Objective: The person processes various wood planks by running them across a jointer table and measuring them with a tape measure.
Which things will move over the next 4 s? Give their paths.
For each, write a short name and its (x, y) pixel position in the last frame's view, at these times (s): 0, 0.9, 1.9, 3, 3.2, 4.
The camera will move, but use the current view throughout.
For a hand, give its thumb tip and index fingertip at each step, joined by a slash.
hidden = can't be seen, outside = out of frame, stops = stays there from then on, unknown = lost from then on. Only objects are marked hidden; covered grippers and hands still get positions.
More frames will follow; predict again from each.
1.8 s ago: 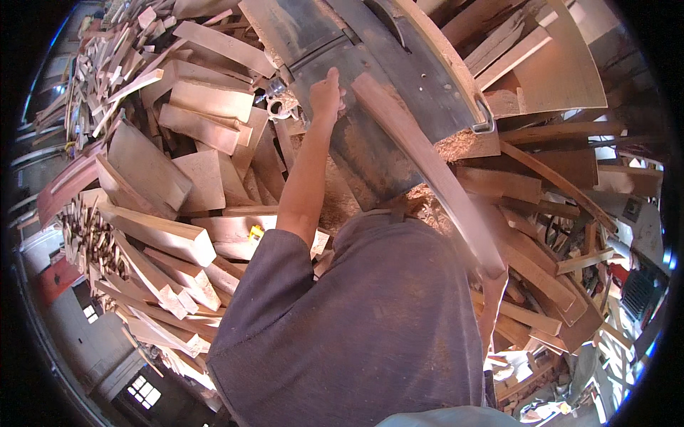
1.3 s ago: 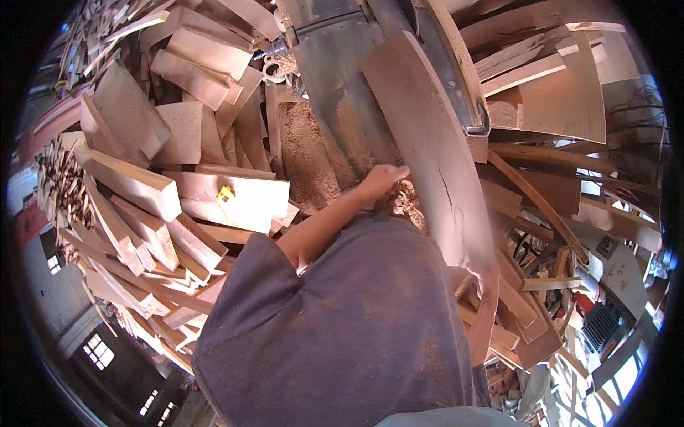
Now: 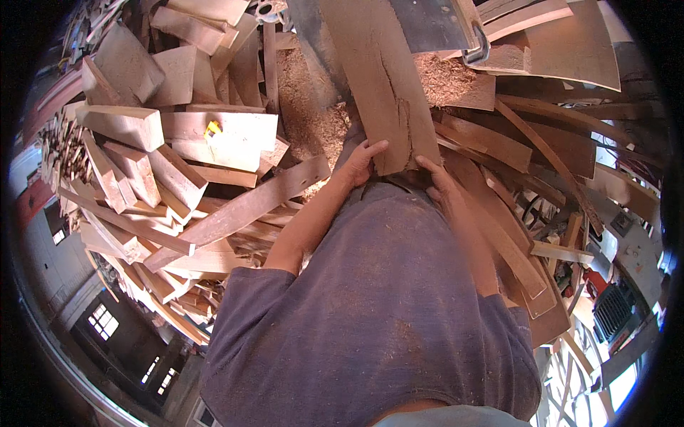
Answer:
cracked wooden plank: (379, 80) (378, 65) (336, 80) (329, 85) (330, 86) (331, 100)
left hand: (385, 142)/(390, 139) (386, 126)/(396, 128) (329, 130)/(367, 125) (351, 142)/(356, 134) (350, 144)/(356, 136) (343, 145)/(354, 142)
right hand: (419, 157)/(413, 153) (429, 143)/(431, 137) (372, 181)/(383, 140) (398, 155)/(398, 149) (397, 157)/(397, 150) (402, 152)/(398, 155)

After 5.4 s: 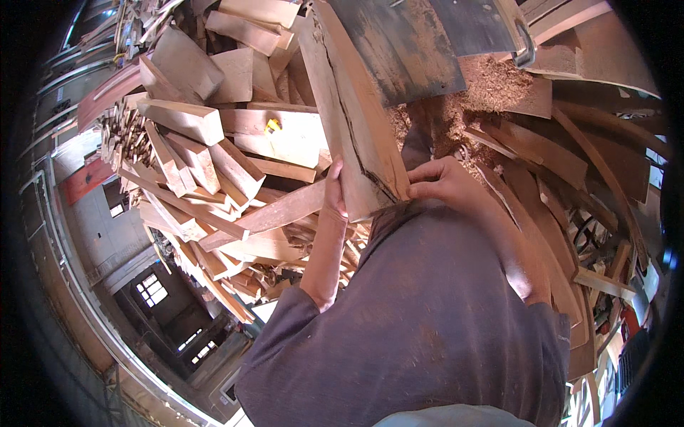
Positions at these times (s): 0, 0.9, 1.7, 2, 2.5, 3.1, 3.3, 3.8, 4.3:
cracked wooden plank: (351, 115) (352, 104) (391, 58) (404, 52) (421, 59) (401, 33) (387, 32) (396, 34) (379, 48)
yellow tape measure: (273, 126) (273, 126) (273, 126) (273, 126) (273, 126) (273, 126) (271, 130) (277, 123) (350, 127)
left hand: (339, 155)/(367, 150) (351, 157)/(367, 154) (446, 148)/(424, 132) (456, 150)/(442, 131) (382, 137)/(377, 133) (313, 143)/(294, 144) (296, 139)/(278, 131) (295, 127)/(275, 124) (380, 134)/(387, 120)
right hand: (414, 193)/(408, 187) (427, 187)/(423, 181) (437, 162)/(448, 138) (441, 115)/(459, 101) (443, 95)/(450, 89) (441, 72)/(455, 51) (429, 80)/(446, 58) (433, 84)/(451, 59) (389, 141)/(393, 111)

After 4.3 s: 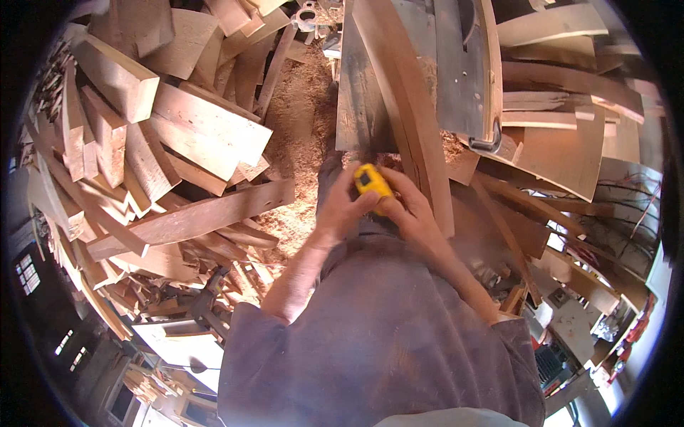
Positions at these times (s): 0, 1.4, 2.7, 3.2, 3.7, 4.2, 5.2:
cracked wooden plank: (408, 107) (425, 145) (416, 117) (398, 114) (363, 124) (363, 123) (368, 133)
yellow tape measure: (372, 184) (503, 195) (496, 213) (466, 233) (451, 230) (445, 229) (430, 239)
left hand: (374, 190)/(365, 169) (425, 207)/(414, 203) (446, 214)/(418, 183) (427, 211)/(400, 176) (379, 202)/(367, 186) (379, 198)/(369, 187) (400, 194)/(400, 201)
right hand: (384, 201)/(388, 169) (488, 199)/(483, 175) (477, 215)/(480, 181) (459, 222)/(456, 201) (448, 225)/(443, 204) (443, 226)/(438, 204) (415, 236)/(413, 208)

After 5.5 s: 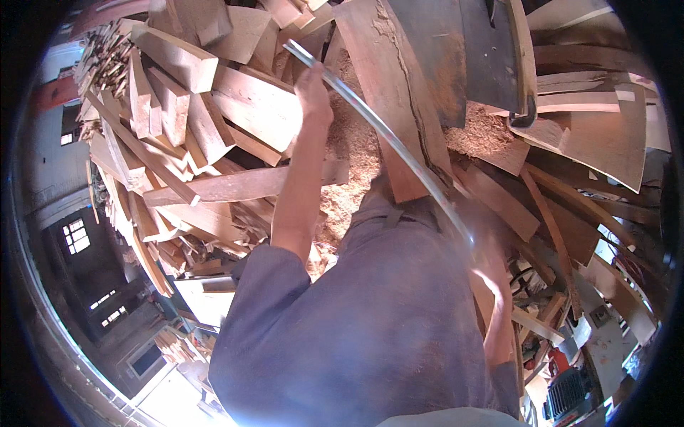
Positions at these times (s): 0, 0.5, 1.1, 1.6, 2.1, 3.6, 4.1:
cracked wooden plank: (395, 98) (396, 100) (402, 107) (403, 108) (396, 99) (409, 111) outside
yellow tape measure: (473, 251) (446, 241) (434, 249) (434, 248) (443, 255) (465, 190) (490, 33)
left hand: (319, 63)/(330, 69) (392, 125)/(386, 120) (398, 129)/(395, 127) (397, 129)/(395, 129) (396, 132)/(401, 129) (313, 59)/(345, 55) outside
right hand: (472, 265)/(479, 241) (437, 240)/(449, 222) (426, 254)/(441, 236) (426, 252)/(441, 235) (435, 261)/(454, 239) (448, 196)/(484, 124) (474, 19)/outside

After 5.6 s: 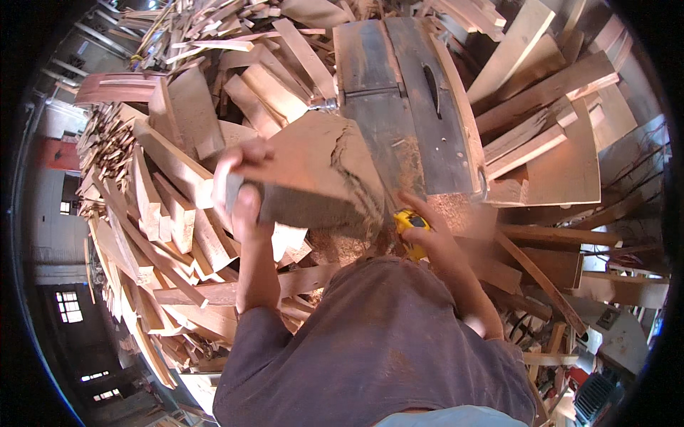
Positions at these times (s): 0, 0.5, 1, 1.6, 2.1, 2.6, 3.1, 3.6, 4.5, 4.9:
cracked wooden plank: (321, 171) (302, 194) (311, 210) (304, 207) (288, 194) (276, 142) (287, 81) (282, 78) (331, 223) (352, 223)
yellow tape measure: (413, 232) (441, 268) (434, 259) (429, 259) (429, 254) (434, 271) (436, 272) (437, 268) (423, 299) (427, 304)
left hand: (251, 198)/(240, 148) (227, 260)/(228, 219) (284, 294)/(278, 255) (258, 285)/(251, 250) (209, 256)/(212, 228) (159, 160)/(177, 136) (193, 16)/(202, 8) (187, 50)/(205, 39) (301, 302)/(282, 273) (335, 306)/(323, 270)
right hand: (405, 232)/(403, 197) (436, 259)/(436, 245) (427, 258)/(427, 246) (424, 260)/(426, 246) (421, 257)/(426, 244) (439, 253)/(431, 249) (440, 251)/(434, 247) (441, 246)/(434, 244) (409, 275)/(399, 273) (430, 265)/(405, 268)

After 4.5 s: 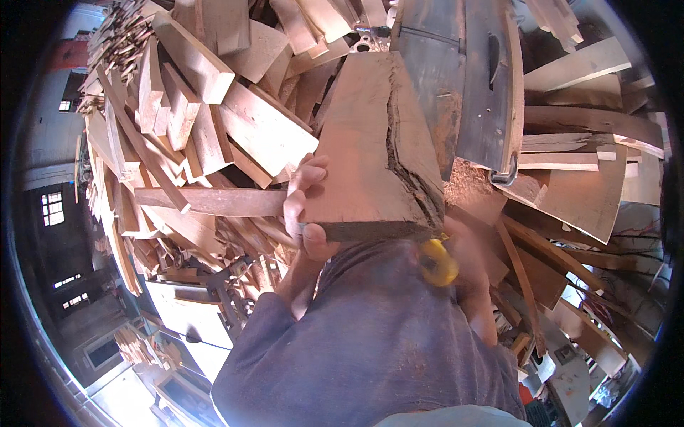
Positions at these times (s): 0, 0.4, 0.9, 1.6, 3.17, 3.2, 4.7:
cracked wooden plank: (376, 144) (384, 156) (383, 155) (397, 149) (407, 151) (408, 154) (411, 149)
yellow tape measure: (436, 263) (437, 269) (420, 276) (438, 266) (414, 281) (412, 281) (419, 258)
left hand: (310, 231)/(298, 190) (343, 244)/(334, 198) (355, 227)/(349, 207) (400, 229)/(396, 219) (407, 146)/(375, 119) (406, 146)/(374, 119) (420, 249)/(418, 252)
right hand: (430, 232)/(419, 226) (454, 228)/(425, 223) (410, 251)/(400, 248) (442, 243)/(433, 240) (432, 280)/(425, 275) (431, 279)/(425, 274) (412, 256)/(429, 235)

